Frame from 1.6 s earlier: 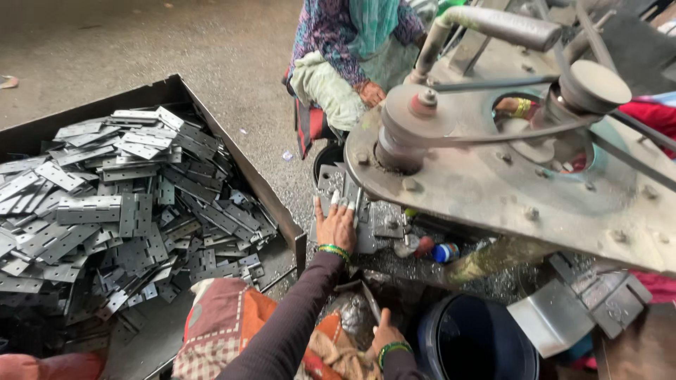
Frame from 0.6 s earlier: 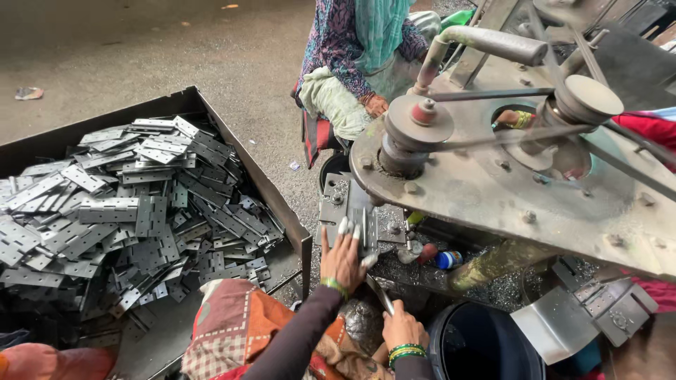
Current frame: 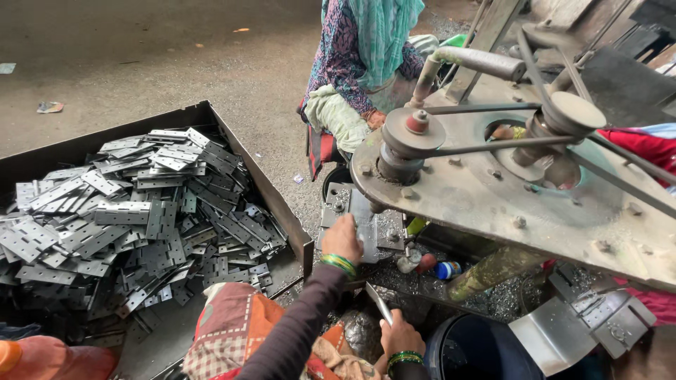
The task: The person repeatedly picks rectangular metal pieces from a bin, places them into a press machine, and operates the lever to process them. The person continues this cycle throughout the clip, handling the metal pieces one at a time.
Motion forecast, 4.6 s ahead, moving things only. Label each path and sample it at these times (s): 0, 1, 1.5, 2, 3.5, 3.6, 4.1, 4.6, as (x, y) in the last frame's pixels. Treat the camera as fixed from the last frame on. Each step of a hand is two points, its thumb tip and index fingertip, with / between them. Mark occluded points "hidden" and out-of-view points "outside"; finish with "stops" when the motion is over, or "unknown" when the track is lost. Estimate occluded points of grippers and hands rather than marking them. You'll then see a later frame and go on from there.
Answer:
metal press lever handle: (379, 303) (373, 303) (369, 306) (375, 296) (365, 305) stops
rectangular steel hinge: (352, 214) (353, 227) (353, 228) (349, 218) (345, 202) stops
left hand: (358, 246)/(357, 232) (360, 243)/(353, 222) (353, 246)/(349, 226) (344, 237)/(350, 221) (342, 221)/(346, 216) (344, 222)/(347, 216) (344, 214)/(350, 210) (342, 219)/(350, 208)
right hand: (383, 321)/(392, 319) (374, 321)/(389, 309) (372, 323)/(387, 312) (375, 324)/(389, 305) (368, 326)/(382, 313) (370, 322)/(384, 307) (370, 332)/(382, 313) (371, 322)/(382, 319)

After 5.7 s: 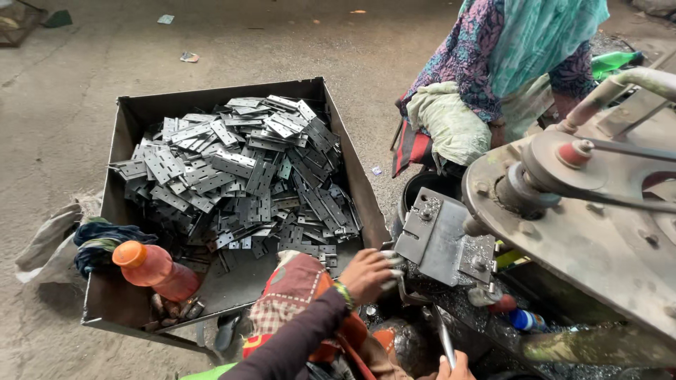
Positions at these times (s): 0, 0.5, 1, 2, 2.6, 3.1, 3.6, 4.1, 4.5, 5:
metal press lever handle: (446, 340) (437, 321) (436, 323) (444, 336) (433, 340) (432, 340) (438, 332) (441, 327) (431, 339) (434, 333)
rectangular steel hinge: hidden (335, 188) (320, 194) (438, 262) (441, 253) (440, 253) (440, 254) (441, 247) (441, 240) (446, 217)
left hand: (394, 280)/(402, 269) (342, 199)/(347, 187) (327, 195)/(330, 195) (442, 284)/(438, 252) (438, 276)/(441, 245) (441, 276)/(441, 248) (436, 279)/(437, 253) (435, 267)/(437, 254) (438, 260)/(436, 249) (437, 244)/(441, 240)
right hand: (439, 347)/(448, 340) (439, 327)/(448, 319) (433, 337)/(442, 327) (441, 359)/(457, 357) (432, 364)/(450, 356) (430, 364)/(445, 360) (436, 358)/(447, 357) (439, 354)/(450, 353) (431, 356)/(443, 357) (433, 356)/(454, 344)

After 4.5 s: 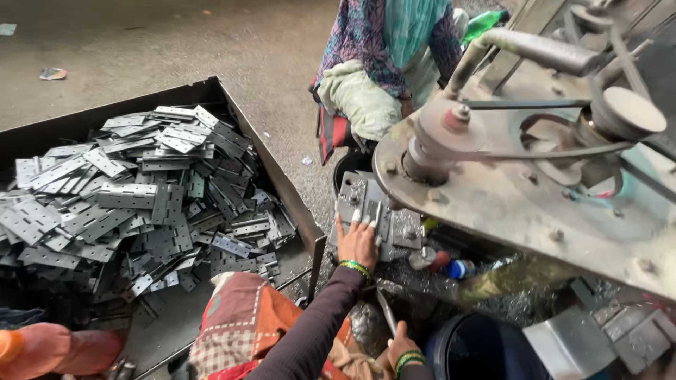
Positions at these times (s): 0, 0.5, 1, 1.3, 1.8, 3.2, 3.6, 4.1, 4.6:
rectangular steel hinge: (373, 220) (373, 196) (373, 208) (372, 211) (371, 206) (372, 273) (374, 245) (379, 259) (372, 257)
left hand: (375, 238)/(371, 229) (370, 224)/(373, 219) (365, 228)/(369, 224) (366, 231)/(370, 226) (365, 228)/(370, 223) (366, 291)/(369, 273) (378, 254)/(375, 241) (370, 273)/(360, 260) (361, 263)/(361, 260)
right hand: (390, 328)/(400, 324) (392, 327)/(407, 309) (393, 329)/(404, 322) (390, 333)/(401, 326) (385, 332)/(395, 329) (397, 325)/(409, 324) stops

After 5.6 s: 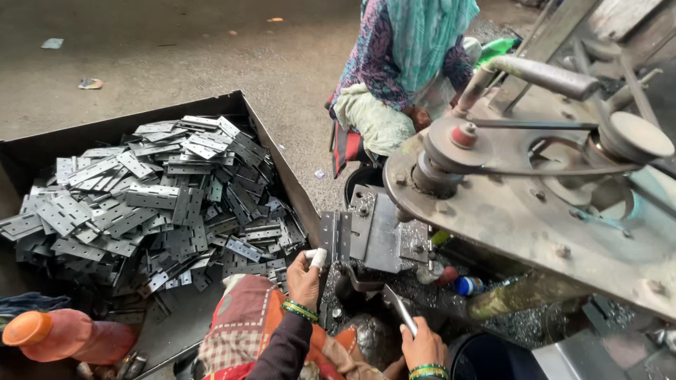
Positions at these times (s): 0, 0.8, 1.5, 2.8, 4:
metal press lever handle: (401, 310) (402, 315) (400, 311) (393, 323) (389, 327)
rectangular steel hinge: (336, 236) (343, 247) (380, 257) (380, 242) (377, 243)
left hand: (321, 254)/(322, 254) (333, 263)/(337, 260) (389, 276)/(381, 249) (372, 267)/(378, 246) (365, 261)/(374, 247)
right hand: (403, 326)/(412, 321) (402, 329)/(411, 326) (401, 331)/(416, 326) (394, 343)/(408, 337) (390, 350)/(407, 332)

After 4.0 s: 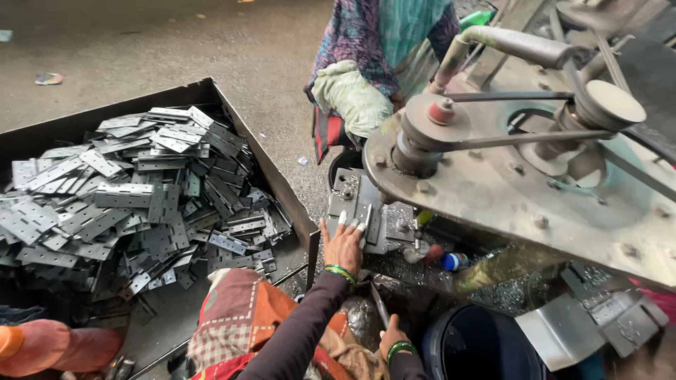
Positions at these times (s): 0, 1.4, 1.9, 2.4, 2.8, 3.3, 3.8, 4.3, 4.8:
metal press lever handle: (380, 305) (383, 298) (380, 304) (382, 298) (384, 290) (383, 295) (380, 296) (385, 294) (381, 288)
rectangular steel hinge: (363, 225) (364, 221) (366, 218) (365, 204) (363, 206) (368, 200) (368, 190) (356, 201) hidden
left hand: (353, 243)/(361, 229) (358, 239)/(365, 229) (364, 235)/(367, 227) (356, 222)/(364, 217) (356, 227)/(365, 216) (362, 215)/(365, 211) (359, 212)/(365, 207) (376, 223)/(365, 201) (264, 249)/(274, 242)
right hand: (382, 327)/(398, 308) (383, 319)/(396, 310) (380, 324)/(395, 313) (381, 323)/(396, 309) (385, 311)/(397, 305) (384, 316)/(398, 302) (377, 316)/(388, 306) (385, 308)/(395, 296) (379, 297)/(386, 285)

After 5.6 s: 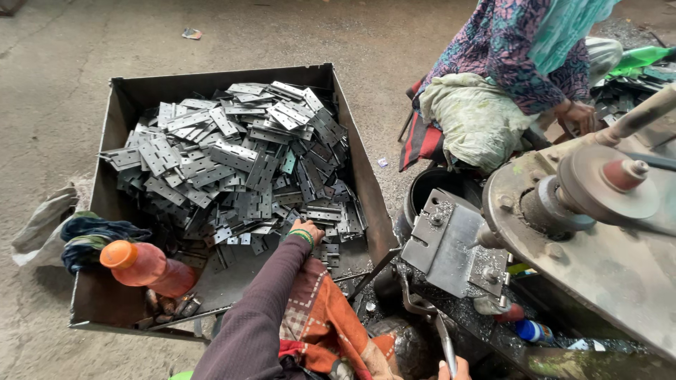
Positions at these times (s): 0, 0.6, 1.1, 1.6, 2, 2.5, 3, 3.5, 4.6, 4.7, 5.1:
metal press lever handle: (446, 342) (446, 353) (448, 371) (453, 354) (438, 362) (434, 362) (444, 354) (448, 351) (437, 361) (446, 354) (452, 371)
rectangular steel hinge: (299, 222) (329, 237) (442, 295) (445, 279) (448, 270) (448, 270) (450, 263) (452, 253) (453, 235) (451, 238) (440, 308)
left hand: (321, 235)/(325, 235) (332, 251)/(347, 240) (428, 302)/(443, 298) (451, 308)/(447, 274) (450, 300)/(451, 265) (438, 294)/(448, 268) (440, 286)/(454, 262) (447, 278)/(454, 251) (458, 262)/(465, 235) (461, 272)/(460, 242) (430, 333)/(445, 316)
right hand: (440, 348)/(449, 339) (439, 367)/(453, 356) outside (449, 379)/(463, 375) outside outside/(455, 377) outside (442, 379)/(455, 375) outside/(457, 372) outside/(460, 374) outside

